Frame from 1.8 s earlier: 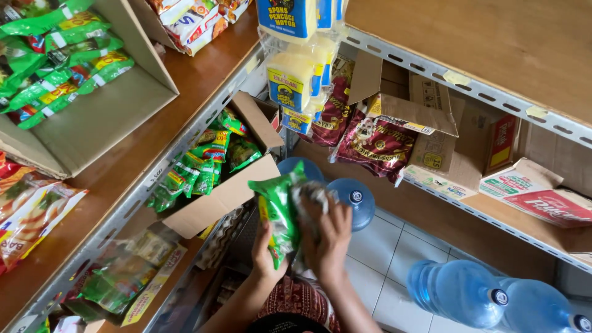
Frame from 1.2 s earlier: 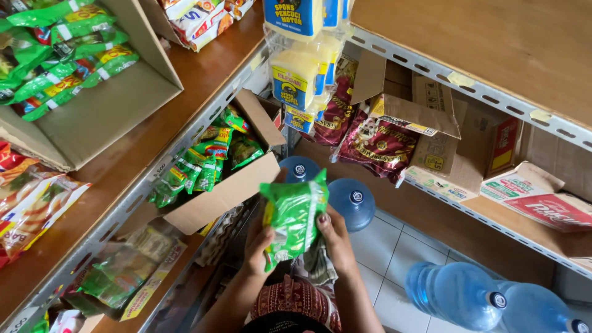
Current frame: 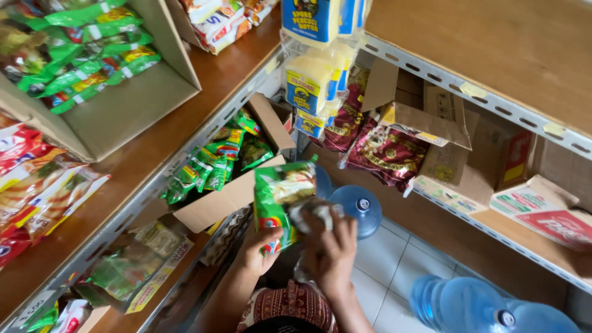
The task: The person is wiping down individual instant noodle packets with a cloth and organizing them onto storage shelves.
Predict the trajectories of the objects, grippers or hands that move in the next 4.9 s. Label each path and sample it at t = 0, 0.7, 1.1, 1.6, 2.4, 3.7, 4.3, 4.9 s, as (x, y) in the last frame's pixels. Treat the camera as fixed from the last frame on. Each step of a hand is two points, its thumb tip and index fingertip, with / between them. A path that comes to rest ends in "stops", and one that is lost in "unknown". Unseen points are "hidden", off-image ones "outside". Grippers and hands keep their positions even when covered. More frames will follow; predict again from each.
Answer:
checkered cloth: (313, 222) (345, 256) (339, 253) (331, 256) (332, 255) (290, 234) (296, 263) (329, 233)
green instant noodle packet: (284, 202) (93, 47) (62, 40) (51, 38) (43, 37) hidden hidden hidden
left hand: (275, 233)/(279, 202) (117, 83)/(87, 68) (68, 67)/(52, 58) (41, 52)/(25, 48) (125, 25)/(71, 10) (272, 227)/(279, 212) (287, 244)/(299, 221) (342, 230)/(310, 205)
right hand: (311, 238)/(309, 215) (355, 240)/(349, 220) (348, 239)/(344, 221) (334, 243)/(329, 224) (334, 240)/(327, 222) (305, 248)/(315, 228) (308, 269)/(323, 223) (341, 258)/(345, 232)

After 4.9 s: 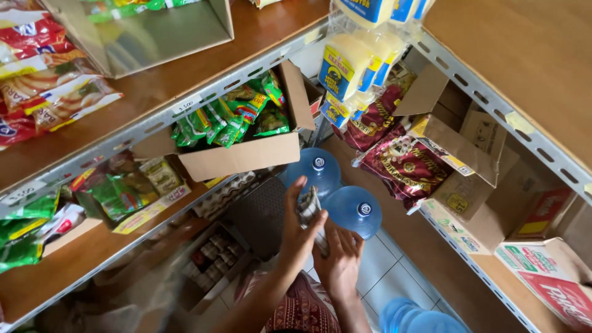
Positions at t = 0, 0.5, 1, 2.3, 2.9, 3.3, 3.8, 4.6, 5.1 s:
checkered cloth: (312, 215) (316, 227) (332, 238) (296, 202) (333, 213) (311, 223) (305, 222) (319, 205) (300, 225)
green instant noodle packet: hidden hidden hidden (301, 164) (308, 180) (324, 188) (317, 185) (337, 190) (309, 183)
left hand: (325, 214)/(300, 182) (331, 210)/(310, 174) (223, 124)/(200, 119) (275, 176)/(292, 157) (271, 180)/(300, 161) (299, 191)/(321, 166) (289, 193)/(310, 167) (308, 201)/(326, 172) (285, 196)/(303, 175)
right hand: (317, 243)/(328, 219) (311, 249)/(327, 207) (334, 239)/(345, 214) (303, 221)/(289, 196) (332, 231)/(333, 209) (304, 238)/(308, 224) (307, 237)/(302, 216) (324, 224)/(324, 199) (303, 234)/(308, 216)

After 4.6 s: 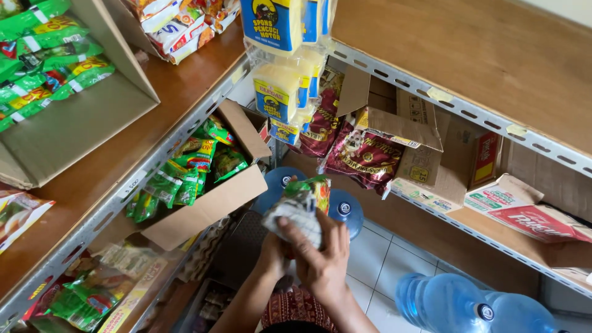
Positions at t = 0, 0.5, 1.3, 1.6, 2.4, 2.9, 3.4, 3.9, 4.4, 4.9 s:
checkered cloth: (292, 222) (281, 247) (332, 238) (287, 249) (321, 205) (318, 206) (297, 280) (293, 250) (298, 232) (323, 238)
green instant noodle packet: (305, 202) (279, 203) (317, 201) (285, 207) (276, 216) (283, 225) (275, 220) (267, 219) (272, 225) (279, 231)
left hand: (282, 221)/(291, 188) (260, 223)/(272, 198) (287, 217)/(263, 186) (267, 219)/(269, 183) (245, 224)/(259, 196) (263, 238)/(273, 196) (236, 238)/(248, 207) (248, 235)/(282, 225) (244, 227)/(261, 200) (239, 232)/(259, 208)
right hand: (303, 237)/(295, 215) (287, 254)/(286, 236) (327, 226)/(353, 199) (279, 274)/(286, 241) (313, 225)/(318, 199) (309, 228)/(310, 208) (310, 244)/(312, 208) (280, 293)/(288, 242) (289, 254)/(292, 226) (324, 239)/(326, 209)

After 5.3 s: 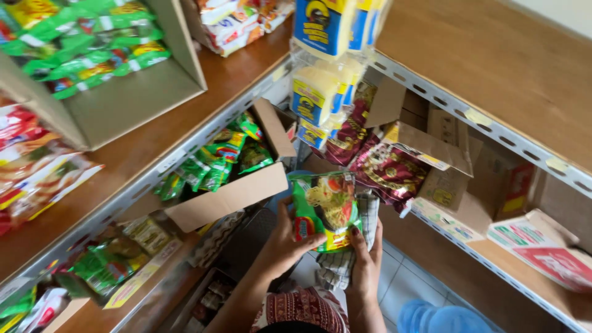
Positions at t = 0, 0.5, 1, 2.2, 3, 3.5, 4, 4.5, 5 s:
checkered cloth: (352, 245) (350, 245) (357, 246) (355, 244) (357, 242) (374, 246) (365, 231) (378, 191) (405, 227)
green instant noodle packet: (325, 211) (151, 50) outside (61, 14) (61, 14) hidden hidden hidden hidden
green instant noodle packet: (254, 156) (254, 156) (254, 156) (254, 156) (254, 156) (264, 139) (303, 170) (356, 195) (369, 210)
left hand: (323, 235)/(301, 198) (147, 76)/(104, 58) outside (188, 56)/outside (278, 169)/(277, 155) (261, 150)/(257, 148) (264, 176)/(268, 175) (308, 214)/(311, 207) (295, 211)/(305, 206)
right hand: (357, 230)/(365, 209) (349, 239)/(361, 214) (356, 245)/(371, 220) (353, 244)/(363, 219) (352, 244)/(364, 219) (369, 245)/(384, 225) (366, 227)/(375, 210) (366, 213)/(374, 189) (400, 223)/(415, 203)

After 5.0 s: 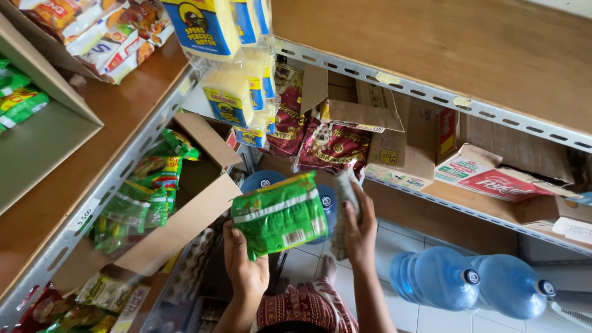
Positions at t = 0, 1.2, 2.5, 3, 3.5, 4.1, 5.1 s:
checkered cloth: (346, 208) (301, 215) (264, 233) (249, 233) (249, 244) (290, 240) (309, 227)
green instant noodle packet: (279, 216) (279, 224) (261, 206) (264, 205) (253, 206) (248, 212) (282, 225)
left hand: (232, 230)/(242, 221) (252, 225)/(275, 216) (241, 234)/(261, 208) (244, 236)/(257, 215) (232, 230)/(254, 216) (212, 231)/(237, 201) (249, 236)/(273, 217)
right hand: (341, 205)/(348, 183) (283, 243)/(290, 215) (263, 248)/(251, 230) (258, 255)/(250, 231) (260, 263)/(248, 243) (282, 262)/(278, 240) (298, 250)/(300, 230)

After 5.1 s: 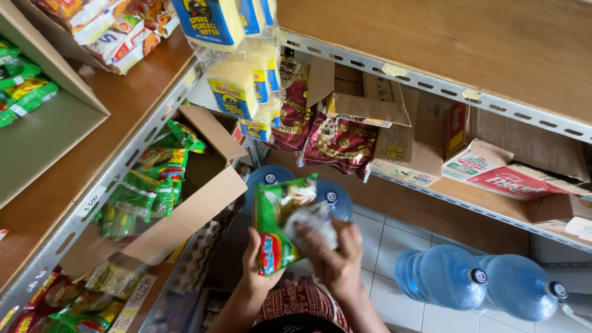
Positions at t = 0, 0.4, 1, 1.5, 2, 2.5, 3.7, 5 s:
checkered cloth: (311, 225) (332, 198) (344, 218) (372, 226) (396, 194) (443, 183) (410, 266) (426, 205)
green instant noodle packet: (283, 222) (297, 240) (296, 220) (340, 211) (345, 232) (382, 228) (394, 200) (366, 208)
left hand: (250, 233)/(276, 214) (273, 233)/(287, 199) (258, 228)/(285, 207) (307, 226)/(280, 198) (321, 234)/(340, 219) (365, 233)/(372, 211) (358, 198)/(367, 182) (340, 203)/(355, 200)
right hand: (299, 248)/(301, 228) (309, 220)/(316, 201) (342, 216)/(345, 194) (353, 238)/(362, 203) (383, 218)/(386, 196) (429, 203)/(436, 183) (439, 226)/(410, 207) (414, 223)/(424, 205)

